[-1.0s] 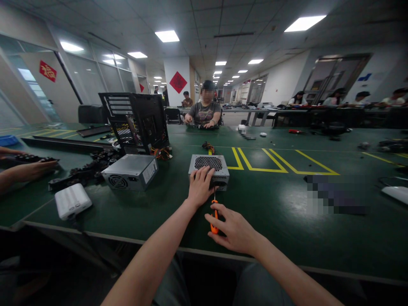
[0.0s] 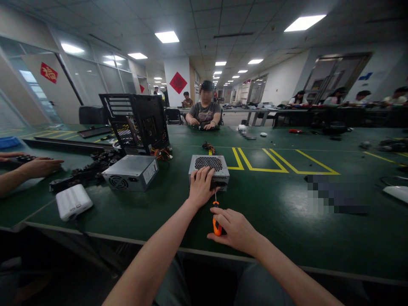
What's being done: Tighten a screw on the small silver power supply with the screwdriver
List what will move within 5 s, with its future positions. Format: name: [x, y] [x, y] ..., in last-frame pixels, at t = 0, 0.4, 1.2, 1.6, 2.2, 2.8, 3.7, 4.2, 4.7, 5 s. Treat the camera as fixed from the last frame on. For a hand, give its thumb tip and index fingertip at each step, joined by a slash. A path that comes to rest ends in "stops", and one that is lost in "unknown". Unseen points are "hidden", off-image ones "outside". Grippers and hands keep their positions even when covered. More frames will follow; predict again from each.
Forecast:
orange and black screwdriver: [216, 214] [214, 214] [216, 217] [215, 217] [214, 219] [224, 209] [220, 216] stops
right hand: [210, 239]/[213, 223] [210, 238]/[208, 218] [214, 234]/[210, 217] [210, 237]/[208, 217] [210, 233]/[206, 215] [218, 208]/[224, 208] [217, 203]/[218, 210] [218, 209]/[225, 208] [219, 205]/[220, 211] [214, 208]/[221, 209]

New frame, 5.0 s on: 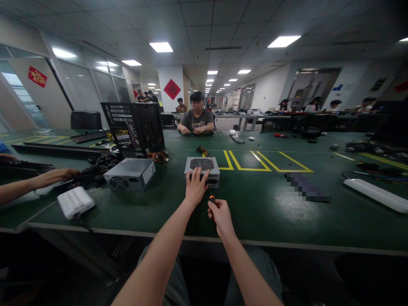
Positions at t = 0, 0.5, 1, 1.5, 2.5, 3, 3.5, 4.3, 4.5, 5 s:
right hand: [208, 200]/[213, 201] [208, 200]/[213, 201] [210, 198]/[211, 201] [210, 197]/[211, 202] [209, 197]/[209, 199] [211, 197]/[208, 201] [209, 199]/[211, 202] [212, 197]/[209, 202] [212, 199]/[212, 200] [216, 205]/[216, 198]

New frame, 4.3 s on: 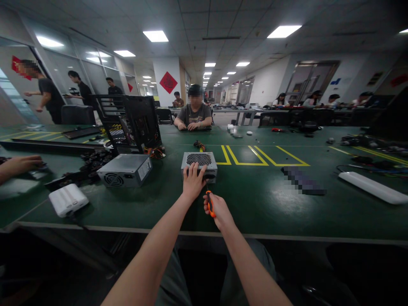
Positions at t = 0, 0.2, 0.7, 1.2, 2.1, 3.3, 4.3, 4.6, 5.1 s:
orange and black screwdriver: [210, 201] [211, 202] [213, 196] stops
right hand: [209, 192]/[206, 197] [209, 194]/[209, 195] [212, 200]/[213, 193] stops

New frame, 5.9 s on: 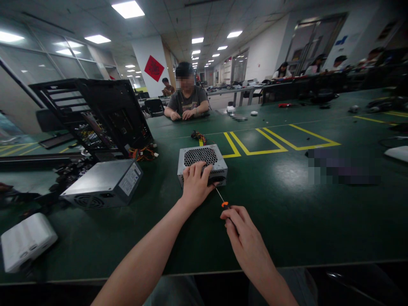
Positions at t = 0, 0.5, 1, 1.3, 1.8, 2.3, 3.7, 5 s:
orange and black screwdriver: [228, 212] [228, 212] [228, 211] [228, 210] [229, 213] [227, 211] [220, 217] [228, 212]
right hand: [232, 220]/[221, 219] [231, 220]/[222, 219] [231, 220]/[222, 220] [231, 221]/[221, 223] [230, 223]/[223, 211] [231, 218]/[226, 209] [221, 212]/[215, 210] [231, 223]/[228, 207]

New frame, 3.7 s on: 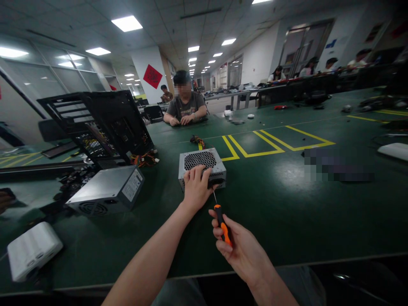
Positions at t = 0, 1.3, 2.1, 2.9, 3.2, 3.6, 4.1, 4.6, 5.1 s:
orange and black screwdriver: [221, 218] [227, 213] [224, 212] [220, 216] stops
right hand: [221, 213]/[215, 212] [231, 223]/[227, 208] [225, 229]/[220, 227] [225, 247]/[212, 228] [220, 249]/[220, 230] [223, 247]/[212, 227] [222, 249]/[214, 225] [222, 252]/[218, 227] [221, 254]/[221, 231]

